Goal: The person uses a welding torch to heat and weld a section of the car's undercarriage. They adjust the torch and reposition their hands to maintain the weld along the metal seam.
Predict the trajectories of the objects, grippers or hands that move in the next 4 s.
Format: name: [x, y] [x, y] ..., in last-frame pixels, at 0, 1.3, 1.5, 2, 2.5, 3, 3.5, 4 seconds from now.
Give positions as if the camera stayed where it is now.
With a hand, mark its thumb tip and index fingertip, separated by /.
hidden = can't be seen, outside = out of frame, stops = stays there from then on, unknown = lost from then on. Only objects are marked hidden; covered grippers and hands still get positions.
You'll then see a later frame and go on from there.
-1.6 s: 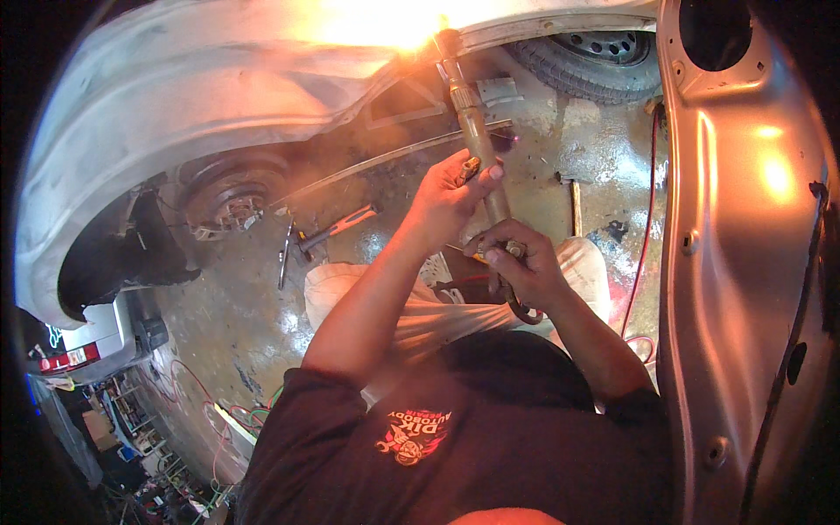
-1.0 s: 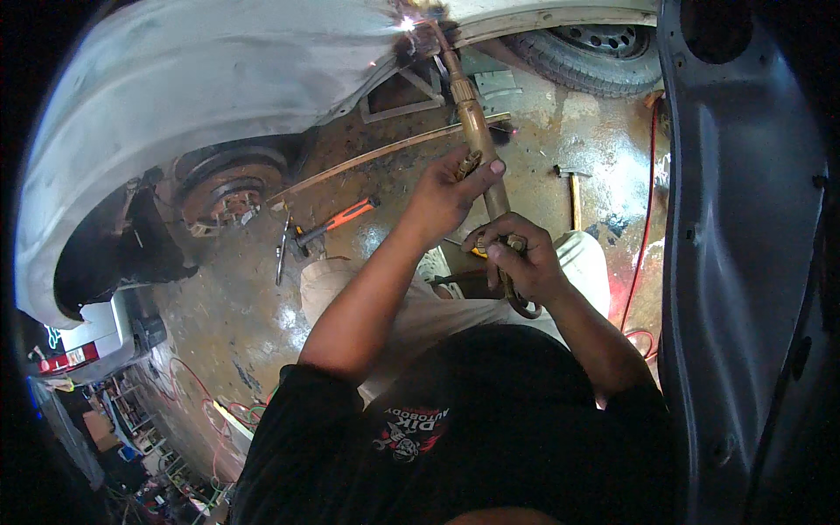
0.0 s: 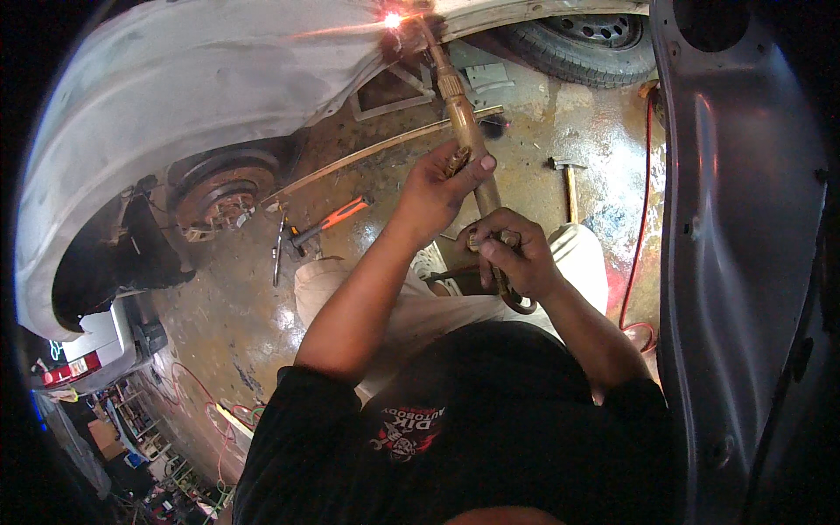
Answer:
right hand: [483, 244]/[476, 241] [478, 239]/[471, 235] [476, 237]/[469, 232] [479, 240]/[471, 233] [477, 237]/[470, 229] [474, 239]/[467, 237] [473, 237]/[464, 232] [469, 235]/[462, 231]

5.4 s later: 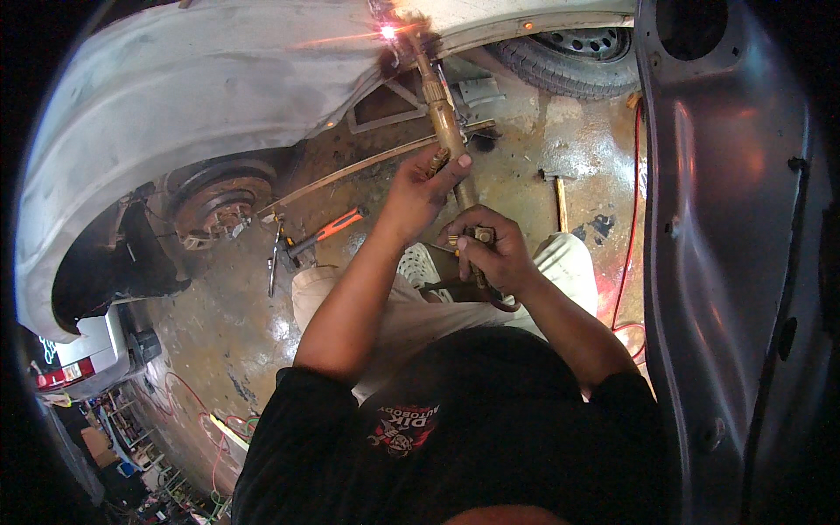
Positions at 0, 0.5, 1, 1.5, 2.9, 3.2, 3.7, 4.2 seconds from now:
brass welding torch: [454, 154] [454, 150] [456, 150] [454, 149] [453, 144] stops
right hand: [460, 240]/[453, 234] [456, 236]/[453, 232] [459, 238]/[454, 233] [460, 236]/[452, 227] [459, 229]/[452, 224] stops

